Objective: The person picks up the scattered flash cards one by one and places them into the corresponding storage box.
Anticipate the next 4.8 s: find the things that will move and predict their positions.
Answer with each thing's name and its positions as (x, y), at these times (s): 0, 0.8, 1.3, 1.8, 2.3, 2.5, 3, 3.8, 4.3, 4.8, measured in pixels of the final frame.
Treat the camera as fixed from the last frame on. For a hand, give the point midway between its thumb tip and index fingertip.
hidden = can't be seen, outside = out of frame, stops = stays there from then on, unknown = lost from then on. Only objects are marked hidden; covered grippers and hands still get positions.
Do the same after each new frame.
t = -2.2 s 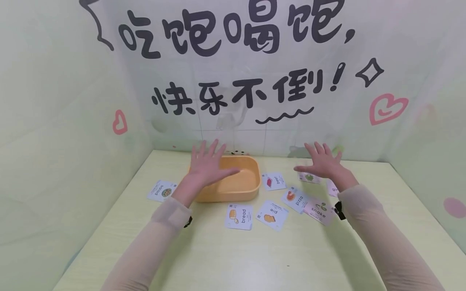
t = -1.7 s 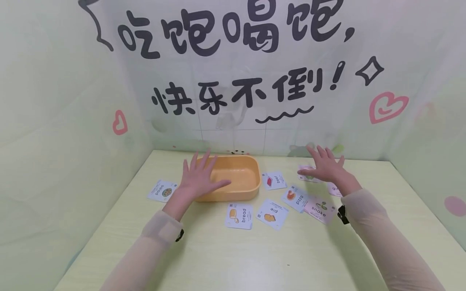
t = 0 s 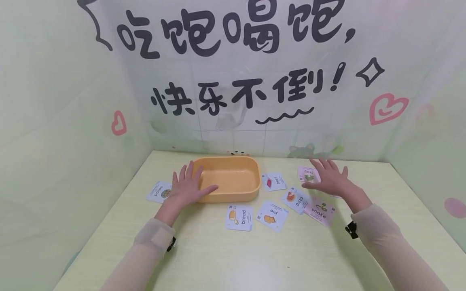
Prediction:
right hand: (299, 172) (299, 187) (299, 192) (301, 201) (303, 205) (307, 205) (311, 208) (313, 204) (314, 200) (314, 197)

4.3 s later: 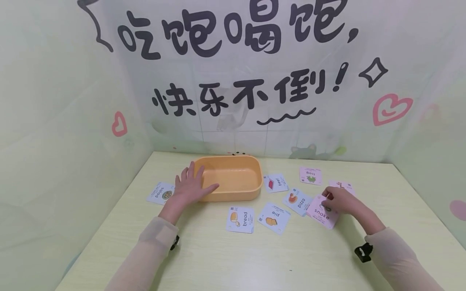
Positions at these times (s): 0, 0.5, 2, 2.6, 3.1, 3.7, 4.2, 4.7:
pink snake flash card: (323, 212) (322, 210) (310, 200) (301, 194) (293, 190) (282, 185) (278, 178) (266, 173)
right hand: (316, 201) (316, 198) (308, 189) (298, 183) (290, 179) (280, 174) (276, 167) (265, 163)

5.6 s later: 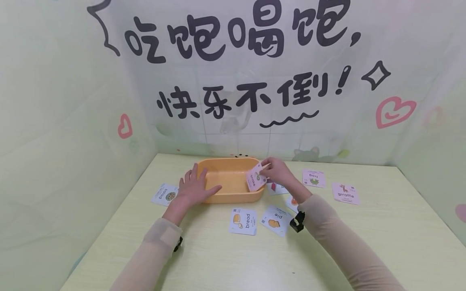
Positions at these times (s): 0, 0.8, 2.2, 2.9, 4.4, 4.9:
pink snake flash card: (256, 177) (244, 186) stops
right hand: (254, 169) (256, 172) (284, 175) (312, 178) (345, 186) unknown

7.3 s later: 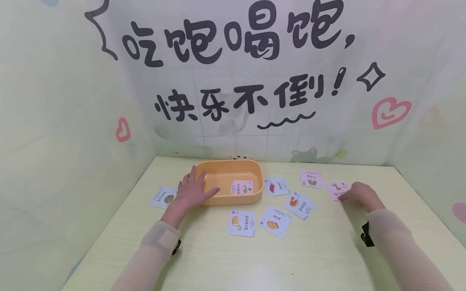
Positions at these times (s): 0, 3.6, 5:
pink giraffe flash card: (339, 191) (325, 182) (290, 177)
right hand: (340, 196) (333, 183) (296, 174)

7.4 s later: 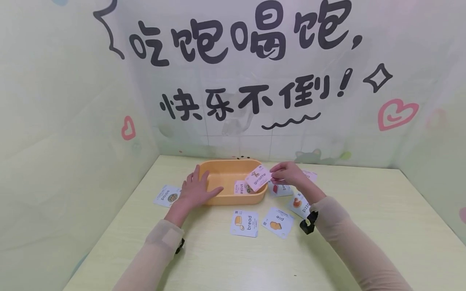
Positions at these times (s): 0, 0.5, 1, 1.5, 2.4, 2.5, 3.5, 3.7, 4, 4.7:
pink giraffe flash card: (258, 178) (257, 182) (246, 187) stops
right hand: (265, 173) (261, 177) (264, 178) (274, 177) (296, 172) (299, 170) (307, 178) (306, 178) stops

